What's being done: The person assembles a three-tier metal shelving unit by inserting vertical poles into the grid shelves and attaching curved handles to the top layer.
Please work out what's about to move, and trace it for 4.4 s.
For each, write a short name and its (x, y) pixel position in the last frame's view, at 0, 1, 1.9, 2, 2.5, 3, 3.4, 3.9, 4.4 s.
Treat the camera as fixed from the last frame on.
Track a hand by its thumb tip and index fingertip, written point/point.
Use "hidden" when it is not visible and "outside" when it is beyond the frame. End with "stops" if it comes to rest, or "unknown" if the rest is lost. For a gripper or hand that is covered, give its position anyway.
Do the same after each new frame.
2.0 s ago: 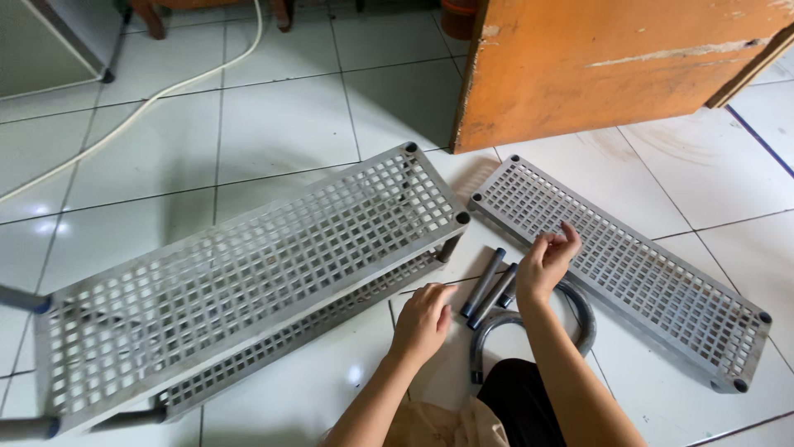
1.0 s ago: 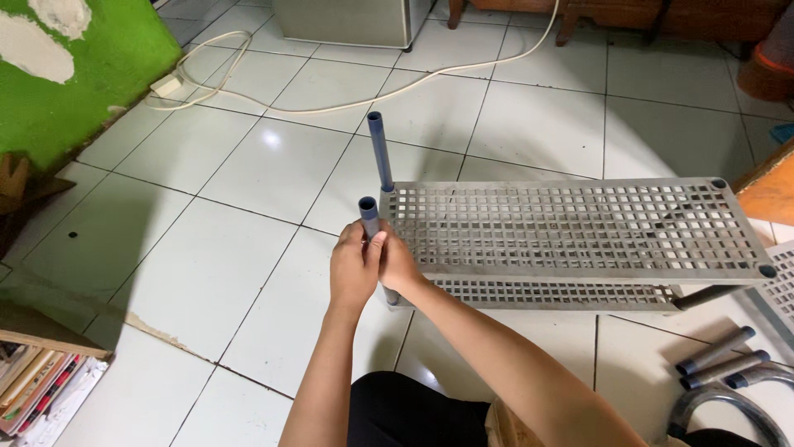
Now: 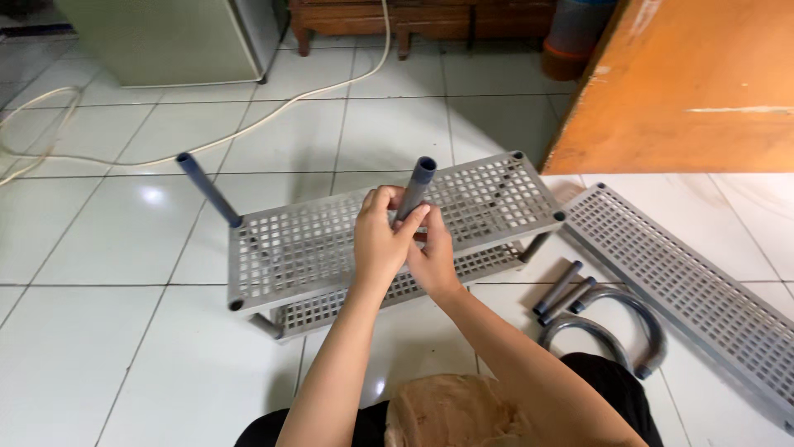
gray pole with blue ends: (412, 199) (543, 282) stops
gray pole with blue ends: (208, 190) (208, 190) (208, 190) (208, 190) (208, 190) (215, 185) (207, 167) (311, 143) (547, 146)
left hand: (425, 208)/(404, 197) (516, 313)/(526, 299) (501, 249)/(498, 220) (459, 231)/(449, 202) (218, 205)/(167, 191) (220, 197)/(211, 188) (218, 173)/(195, 173) (327, 150)/(302, 144) (527, 171)/(524, 157)
right hand: (402, 227)/(410, 212) (531, 287)/(536, 278) (578, 224)/(606, 211) (534, 207)/(553, 190) (273, 211)/(276, 190) (237, 217)/(237, 207) (231, 204)/(232, 192) (318, 179)/(327, 158) (528, 172)/(539, 155)

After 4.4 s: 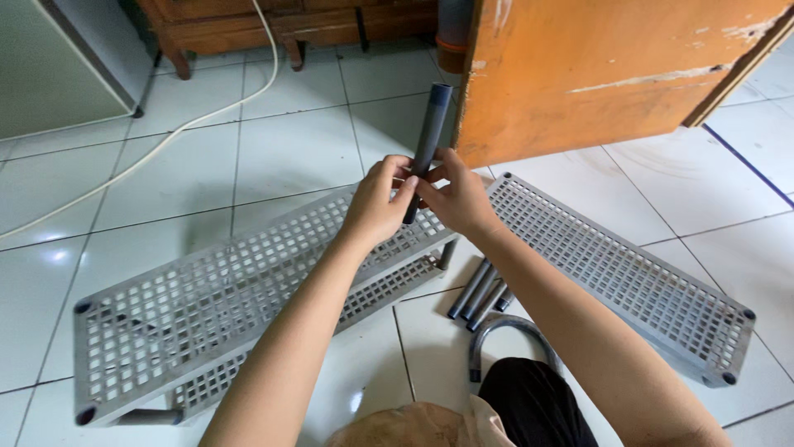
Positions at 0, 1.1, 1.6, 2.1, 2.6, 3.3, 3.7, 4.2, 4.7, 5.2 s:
gray grid shelf with legs: (267, 292) (260, 292) (258, 293) (254, 290) (257, 301) (269, 302) (269, 308) (275, 293) (302, 260) (319, 253)
gray pole with blue ends: (427, 151) (464, 280) stops
left hand: (415, 179)/(411, 165) (453, 264)/(434, 245) (455, 258)/(446, 247) (454, 263)/(440, 251) (453, 213)/(442, 219) (416, 163)/(398, 174) (426, 176)/(404, 181) (381, 175)/(363, 169) (182, 240)/(169, 237) (97, 427)/(85, 398)
right hand: (416, 181)/(426, 159) (445, 286)/(458, 267) (445, 278)/(446, 273) (447, 276)/(448, 269) (449, 249)/(447, 235) (419, 231)/(415, 218) (452, 236)/(449, 224) (440, 162)/(438, 150) (197, 249)/(181, 233) (125, 401)/(68, 419)

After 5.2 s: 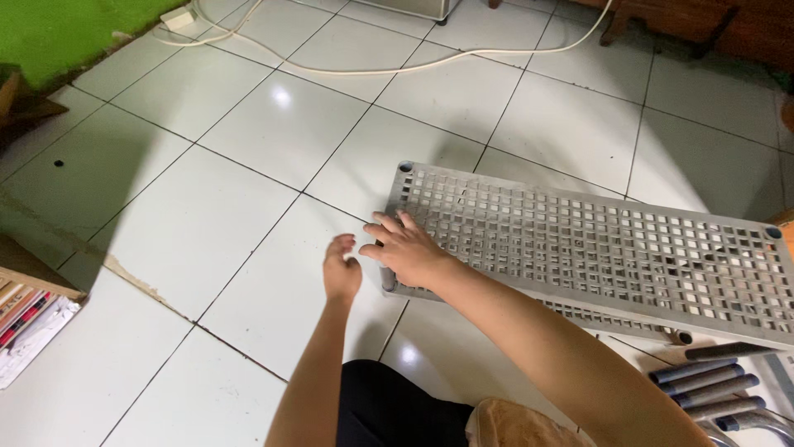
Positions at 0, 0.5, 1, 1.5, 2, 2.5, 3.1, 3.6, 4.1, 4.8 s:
gray grid shelf with legs: (583, 252) (574, 257) (581, 269) (594, 267) (539, 321) (540, 308) outside outside outside outside
left hand: (348, 263)/(352, 239) (402, 303)/(386, 286) (375, 303)/(379, 279) (404, 259)/(396, 234) (501, 381)/(539, 350) (506, 367)/(557, 358) outside outside outside (560, 300)/(573, 252)
right hand: (397, 266)/(363, 252) (393, 261)/(379, 256) (395, 277)/(382, 268) (449, 227)/(451, 190) (621, 257)/(622, 258) (661, 284)/(660, 266) outside outside outside (785, 365)/outside

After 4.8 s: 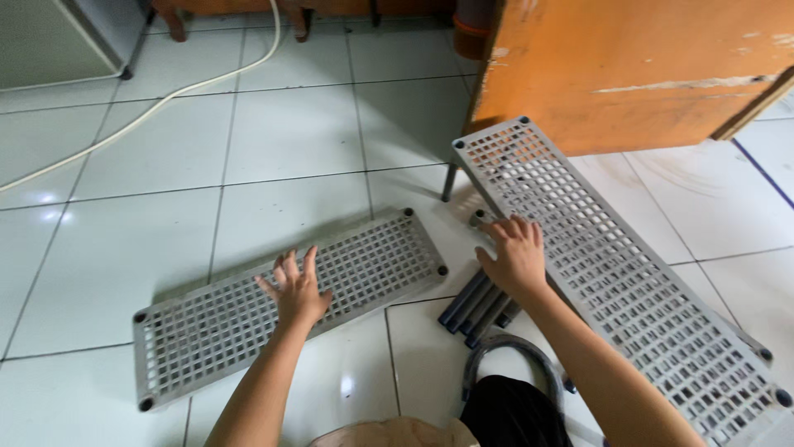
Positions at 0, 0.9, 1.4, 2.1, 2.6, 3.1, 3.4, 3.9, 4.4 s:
gray grid shelf with legs: (602, 267) (602, 267) (602, 267) (588, 255) (558, 215) (305, 239) (250, 264) (267, 261) (262, 266)
gray grid shelf panel: (292, 304) (293, 299) (296, 322) stops
left hand: (329, 296)/(312, 249) (249, 373)/(255, 331) (392, 256)/(393, 246) (503, 216)/(512, 229) (448, 207)/(463, 208) (272, 324)/(258, 284) (247, 371)/(220, 337) (278, 363)/(252, 340) (273, 366)/(248, 343)
right hand: (479, 253)/(482, 229) (363, 331)/(359, 310) (521, 228)/(519, 214) (642, 247)/(639, 249) (621, 187)/(617, 189) (401, 163)/(405, 149) (317, 182)/(328, 176) (303, 196)/(312, 188) (301, 196)/(309, 189)

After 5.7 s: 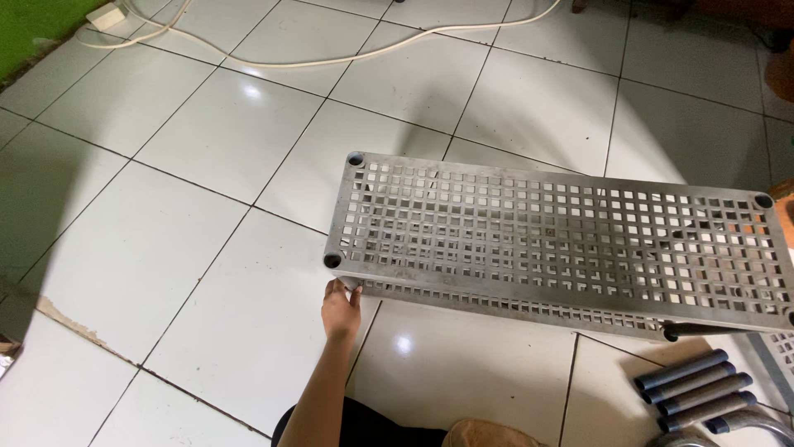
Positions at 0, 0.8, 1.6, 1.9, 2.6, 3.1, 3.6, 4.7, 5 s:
gray grid shelf with legs: (552, 242) (519, 241) (503, 242) (500, 243) (496, 232) (500, 239) (502, 233) stops
gray pole with blue ends: (681, 370) (681, 370) (681, 370) (681, 370) (681, 370) (681, 370) (677, 370) outside outside
left hand: (359, 288)/(348, 283) (505, 306)/(549, 292) (490, 291)/(533, 282) (497, 292)/(534, 282) (496, 289)/(517, 281) (510, 303)/(527, 285) (644, 392)/(645, 372) outside (763, 309)/outside
right hand: (770, 227)/(775, 210) (659, 344)/(669, 331) (647, 336)/(652, 335) (644, 338)/(646, 332) (643, 271)/(644, 256) (661, 299)/(662, 281) (686, 379)/(670, 356) outside outside

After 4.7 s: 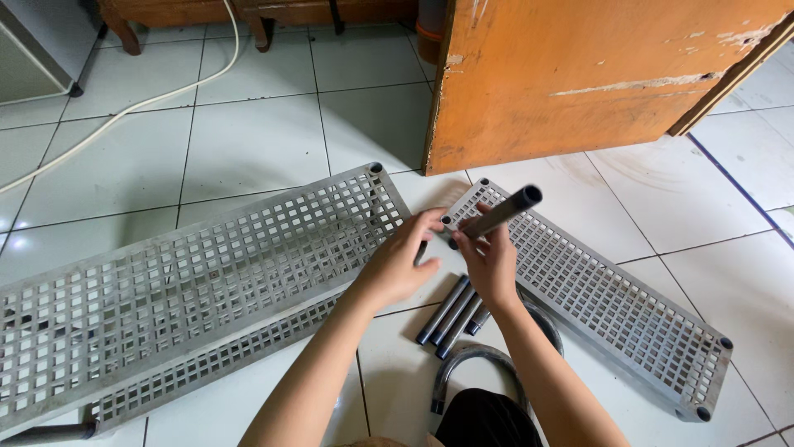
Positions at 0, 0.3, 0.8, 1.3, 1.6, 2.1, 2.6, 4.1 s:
gray pole with blue ends: (443, 309) (443, 309) (443, 309) (443, 309) (444, 303) (482, 257) (429, 129) (370, 126)
gray pole with blue ends: (495, 216) (438, 201) (428, 205) stops
left hand: (438, 266)/(442, 217) (411, 240)/(417, 210) (417, 242)/(414, 216) (428, 321)/(427, 302) (422, 338)/(418, 324) (452, 309)/(452, 289) (346, 180)/(347, 161) (442, 330)/(435, 310)
right hand: (456, 238)/(474, 210) (415, 226)/(425, 196) (413, 237)/(410, 205) (460, 258)/(458, 233) (456, 319)/(454, 308) (462, 274)/(460, 280) (406, 162)/(405, 151) (452, 311)/(456, 311)

